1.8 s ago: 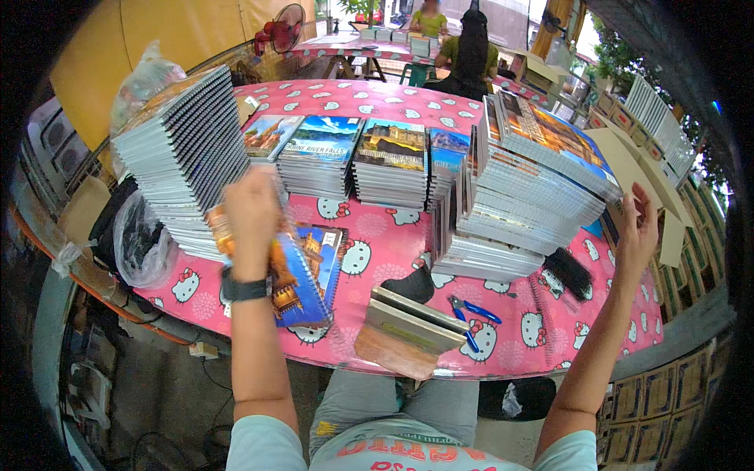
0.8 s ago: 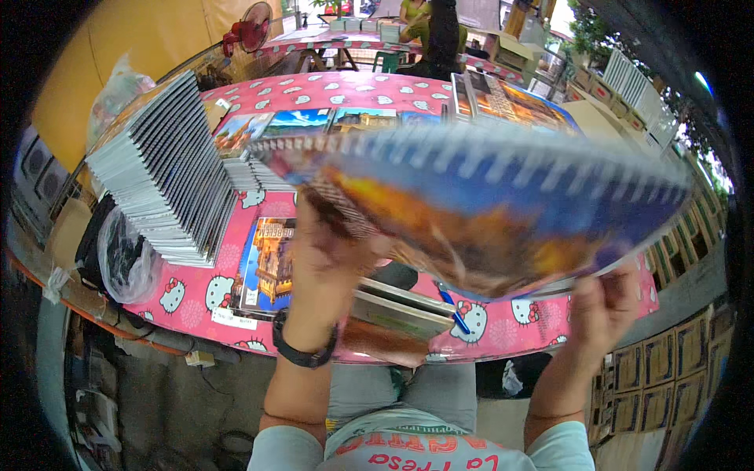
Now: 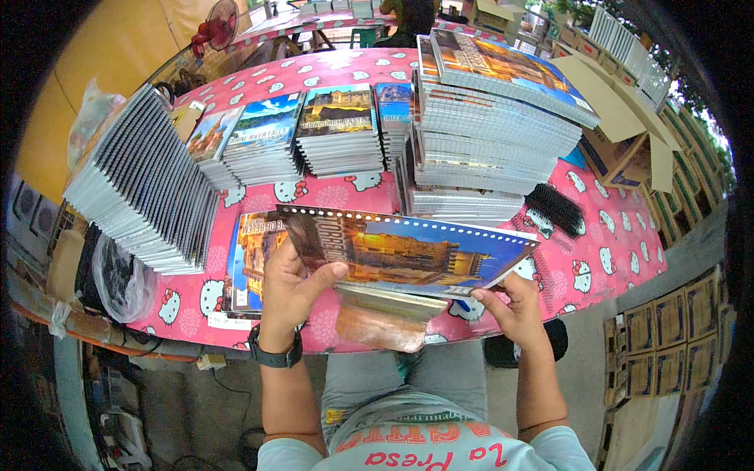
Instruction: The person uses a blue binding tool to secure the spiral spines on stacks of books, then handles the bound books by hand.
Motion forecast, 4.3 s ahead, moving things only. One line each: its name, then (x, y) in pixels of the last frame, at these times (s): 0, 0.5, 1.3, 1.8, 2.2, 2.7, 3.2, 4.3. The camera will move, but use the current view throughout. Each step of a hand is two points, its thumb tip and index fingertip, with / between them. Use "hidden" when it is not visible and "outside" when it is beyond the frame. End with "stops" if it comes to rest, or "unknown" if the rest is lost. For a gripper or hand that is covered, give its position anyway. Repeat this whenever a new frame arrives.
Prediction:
blue Torre de Belem notebook: (403, 253) (395, 266) (386, 281) (391, 281) (363, 274) (360, 277) (362, 272) (350, 274)
wooden book stand: (384, 320) (384, 320) (384, 320) (384, 320) (384, 320) (384, 320) (384, 320) (351, 319)
black spiral coil: hidden (545, 233) (546, 234) (572, 231) (502, 290) (485, 303) (480, 308) (459, 315)
left hand: (343, 268)/(329, 234) (332, 271)/(316, 233) (317, 239)/(327, 238) (311, 238)/(310, 222) (450, 309)/(443, 283) (450, 310)/(445, 276) (442, 314)/(448, 277) (448, 317)/(446, 300)
right hand: (474, 293)/(476, 281) (457, 310)/(457, 286) (523, 242)/(530, 233) (579, 218)/(587, 199) (497, 305)/(487, 276) (474, 311)/(466, 290) (466, 317)/(459, 296) (405, 270)/(402, 243)

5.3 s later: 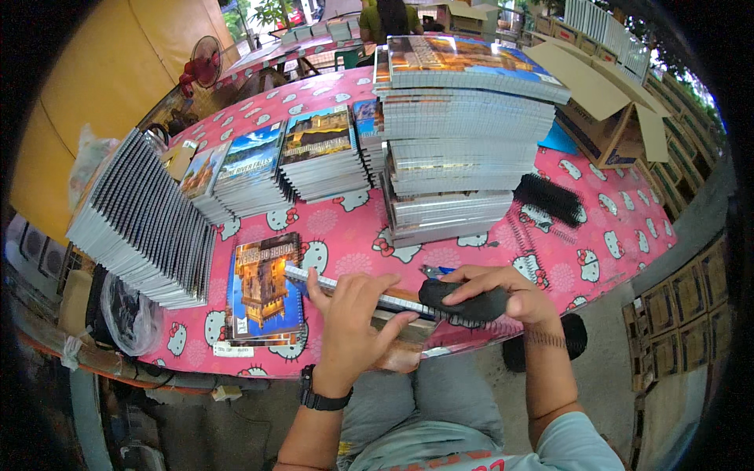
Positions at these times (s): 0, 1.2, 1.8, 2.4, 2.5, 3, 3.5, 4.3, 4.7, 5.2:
blue Torre de Belem notebook: (383, 299) (379, 297) (381, 299) (385, 306) (389, 310) (382, 316) (337, 277) (247, 279) (249, 287) (249, 287)
blue Torre de Belem notebook: (474, 61) (474, 61) (474, 61) (474, 61) (474, 61) (474, 61) (474, 61) (539, 43) (388, 222) (377, 275)
black rubber pad: (464, 300) (396, 273) (383, 266) (405, 278) stops
wooden book stand: (395, 341) (379, 335) (374, 334) (367, 342) stops
black spiral coil: (501, 329) (447, 305) (403, 293) hidden hidden hidden hidden hidden hidden hidden
left hand: (414, 315)/(399, 279) (334, 285)/(298, 251) (331, 285)/(313, 257) (397, 306)/(377, 278) (401, 311)/(384, 282) (404, 314)/(383, 284) (274, 280)/(242, 269) (287, 306)/(263, 280) (322, 300)/(269, 243) (314, 300)/(290, 273)
right hand: (484, 300)/(446, 287) (416, 281)/(404, 265) (391, 284)/(380, 257) (396, 323)/(397, 286) (394, 325)/(399, 294) (395, 327)/(404, 299) (464, 199)/(473, 128) (620, 72)/(614, 63) (521, 253)/(539, 223) (453, 296)/(464, 286)

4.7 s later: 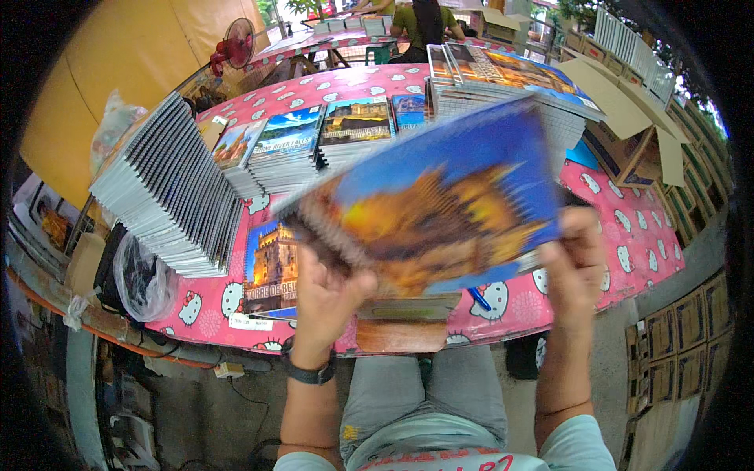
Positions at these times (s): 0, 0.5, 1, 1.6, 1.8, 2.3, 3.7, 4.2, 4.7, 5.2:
blue Torre de Belem notebook: (430, 206) (411, 257) (393, 281) (389, 288) (386, 288) (381, 282) (374, 260) (402, 275) (402, 275) (379, 257)
black rubber pad: (444, 260) (444, 260) (444, 260) (444, 260) (444, 260) (444, 260) (475, 251) (503, 255) (506, 255) (497, 259)
wooden book stand: (402, 325) (402, 325) (402, 325) (402, 325) (402, 325) (402, 325) (366, 302) (394, 314) (394, 314) (369, 291)
black spiral coil: hidden hidden (567, 230) (566, 232) (549, 226) (524, 270) (496, 320) (499, 333) (499, 333) (504, 327)
left hand: (364, 272)/(313, 213) (353, 273)/(332, 244) (331, 280)/(298, 240) (318, 248)/(325, 233) (310, 249)/(303, 225) (463, 304)/(435, 254) (453, 299)/(452, 269) (332, 295)/(320, 263) (347, 274)/(323, 241) (462, 315)/(466, 296)
right hand: (553, 244)/(571, 219) (481, 285)/(491, 277) (459, 315)/(466, 265) (546, 239)/(551, 228) (552, 231)/(556, 218) (512, 277)/(508, 255) (491, 263)/(491, 244) (497, 285)/(502, 264) (502, 293)/(503, 245) (491, 287)/(502, 244)

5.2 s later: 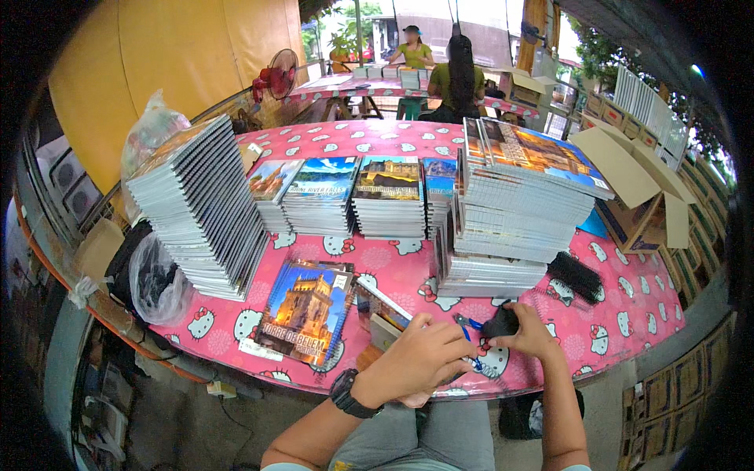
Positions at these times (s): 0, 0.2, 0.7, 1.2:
blue Torre de Belem notebook: (395, 310) (394, 309) (406, 326) (421, 341)
black rubber pad: (501, 321) (492, 325) (498, 344) (494, 342)
wooden book stand: (382, 339) (381, 341) (412, 373) (418, 377)
left hand: (465, 369)/(470, 352) (474, 363)/(469, 350) (454, 361)/(452, 332) (439, 353)/(426, 330)
right hand: (492, 347)/(507, 308) (487, 347)/(502, 309) (531, 353)/(489, 342) (523, 345)/(479, 341)

